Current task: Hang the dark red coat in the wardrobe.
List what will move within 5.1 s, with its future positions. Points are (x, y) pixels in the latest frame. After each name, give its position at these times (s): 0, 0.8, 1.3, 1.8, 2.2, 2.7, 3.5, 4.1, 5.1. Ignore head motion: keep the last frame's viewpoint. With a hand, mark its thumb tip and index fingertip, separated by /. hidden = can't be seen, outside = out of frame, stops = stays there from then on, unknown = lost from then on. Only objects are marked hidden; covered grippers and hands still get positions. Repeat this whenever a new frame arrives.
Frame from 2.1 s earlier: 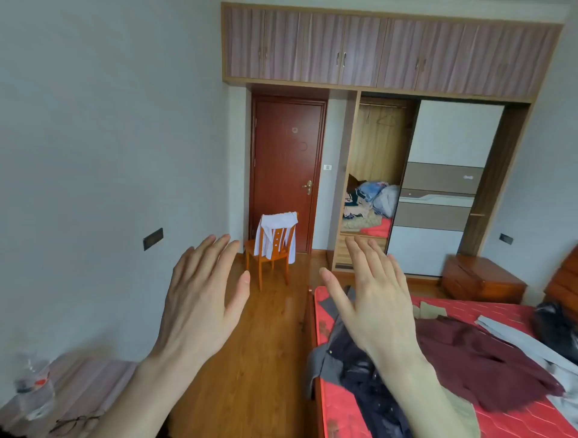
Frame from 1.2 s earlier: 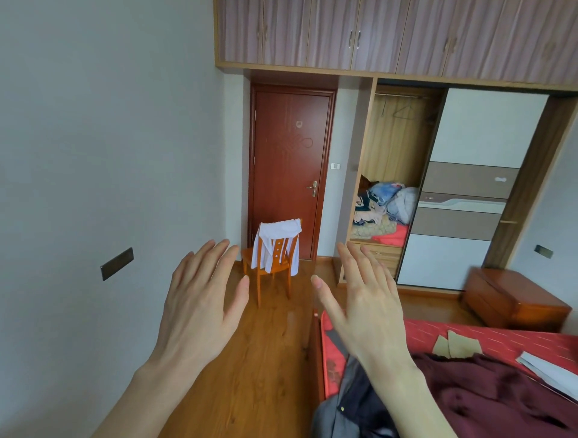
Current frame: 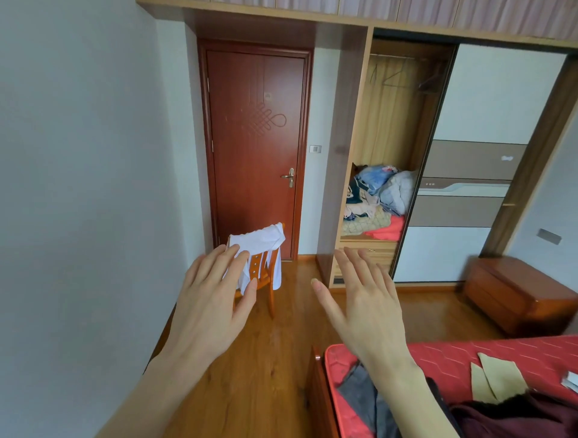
left hand: (254, 284)/(243, 262) (276, 205)/(271, 199) (268, 184)/(267, 181) (293, 180)/(293, 179) (325, 174)/(326, 172) (359, 176)/(362, 174) (412, 186)/(420, 184) (457, 204)/(470, 204) (520, 267)/(535, 275)
right hand: (317, 282)/(337, 256) (309, 205)/(321, 199) (292, 186)/(305, 183) (316, 184)/(328, 180) (342, 177)/(354, 176) (374, 181)/(387, 180) (420, 188)/(434, 187) (457, 209)/(472, 209) (510, 271)/(526, 277)

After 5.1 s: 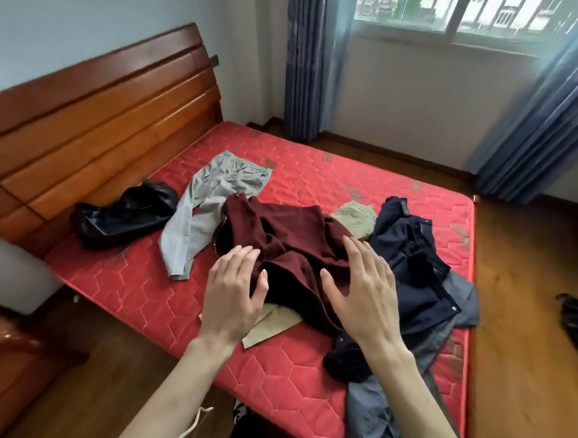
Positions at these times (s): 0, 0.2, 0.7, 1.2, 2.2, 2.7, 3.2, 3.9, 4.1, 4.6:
dark red coat: (287, 248) (287, 248) (287, 248) (287, 248) (285, 250) (281, 227) (284, 210) (305, 212) (305, 214) (322, 192)
left hand: (263, 271)/(256, 254) (250, 257)/(247, 245) (260, 265)/(259, 257) (264, 293)/(265, 285) (254, 291)/(256, 292) (255, 268)/(255, 255) (238, 181)/(245, 180) (274, 173)/(266, 159) (272, 155)/(269, 153) (284, 95)/(292, 85)
right hand: (325, 271)/(349, 239) (314, 262)/(335, 236) (300, 271)/(312, 253) (300, 300)/(303, 289) (312, 305)/(316, 299) (322, 250)/(327, 242) (345, 171)/(341, 158) (368, 129)/(357, 117) (376, 145)/(363, 132) (390, 89)/(395, 82)

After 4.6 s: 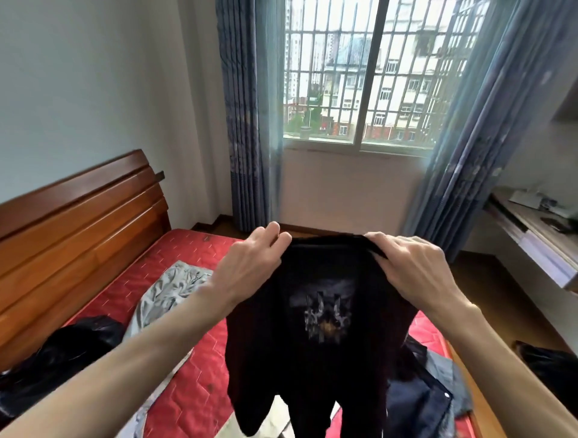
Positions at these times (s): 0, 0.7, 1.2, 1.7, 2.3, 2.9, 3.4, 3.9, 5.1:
dark red coat: (318, 334) (321, 318) (306, 329) (299, 343) (327, 391) outside hidden hidden hidden
left hand: (269, 252)/(276, 243) (293, 219)/(290, 215) (299, 208)/(285, 213) (295, 222)/(286, 223) (331, 300)/(309, 288) outside unknown
right hand: (368, 245)/(368, 237) (402, 217)/(398, 208) (377, 245)/(386, 241) (363, 278)/(378, 282) (430, 333)/(438, 317) unknown

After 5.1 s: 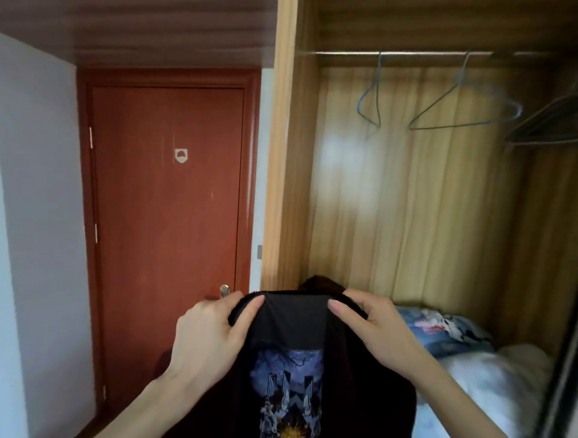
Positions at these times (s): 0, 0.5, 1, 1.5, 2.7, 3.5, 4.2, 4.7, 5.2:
dark red coat: (294, 375) (369, 297) (378, 235) (353, 208) (357, 204) (351, 295) (350, 396) (406, 437) outside
blue wire hanger: (370, 102) (370, 102) (370, 102) (370, 102) (401, 146) (493, 259) (488, 346) (484, 393) (476, 399)
left hand: (260, 299)/(241, 324) (349, 219)/(334, 239) (363, 159)/(347, 178) (361, 128)/(342, 143) (366, 153)/(344, 167) (376, 178)/(342, 196) (403, 247)/(371, 268) (441, 295)/(410, 317) (435, 343)/(391, 348)
right hand: (330, 300)/(347, 320) (408, 227)/(411, 246) (413, 174)/(416, 186) (390, 116)/(383, 122) (407, 121)/(399, 131) (484, 211)/(484, 226) (440, 289)/(443, 314) (442, 306)/(426, 333) (443, 333)/(426, 341)

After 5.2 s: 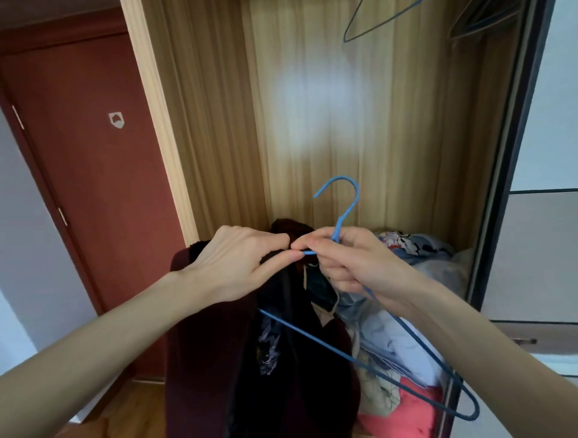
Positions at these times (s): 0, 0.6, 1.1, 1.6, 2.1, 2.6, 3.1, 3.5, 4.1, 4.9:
dark red coat: (260, 352) (268, 361) (249, 358) (271, 351) (284, 334) (266, 325) (232, 317) (258, 306) (271, 316) (304, 331)
blue wire hanger: (339, 294) (321, 271) (299, 264) (250, 265) (274, 253) (274, 241) (245, 232) (229, 226) (268, 237) (285, 257)
left hand: (297, 251)/(267, 263) (279, 236)/(254, 261) (264, 231)/(239, 252) (217, 239)/(201, 259) (239, 236)/(214, 257) (240, 215)/(213, 238) (212, 206)/(185, 234) (194, 207)/(172, 238) (236, 211)/(213, 236) (279, 251)/(276, 239)
right hand: (306, 240)/(292, 250) (277, 332)/(286, 290) (336, 337)/(326, 295) (370, 254)/(345, 238) (381, 217)/(367, 209) (363, 235)/(365, 228) (335, 260)/(354, 230) (351, 200)/(368, 198) (327, 236)/(343, 223) (333, 242)/(339, 235)

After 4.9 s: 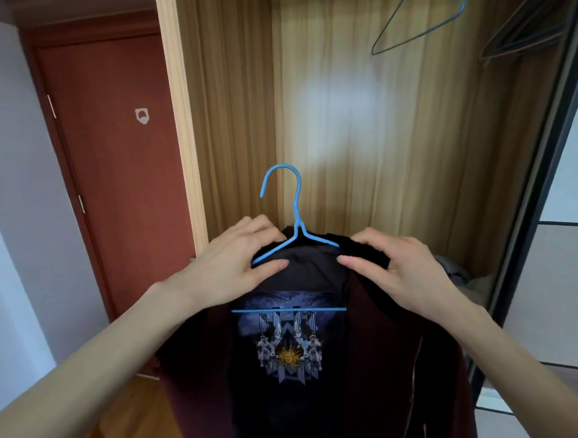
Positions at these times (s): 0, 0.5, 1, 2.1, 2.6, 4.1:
dark red coat: (307, 348) (316, 354) (320, 363) (357, 282) (342, 170) (315, 84)
blue wire hanger: (294, 268) (298, 285) (299, 284) (354, 214) (345, 101) (293, 2)
left hand: (288, 260)/(286, 248) (302, 258)/(285, 260) (303, 252)/(302, 259) (307, 204)/(283, 216) (304, 93)/(282, 108) (272, 29)/(269, 37)
right hand: (346, 258)/(352, 250) (330, 274)/(320, 249) (338, 267)/(336, 251) (404, 209)/(403, 199) (391, 77)/(401, 92) outside

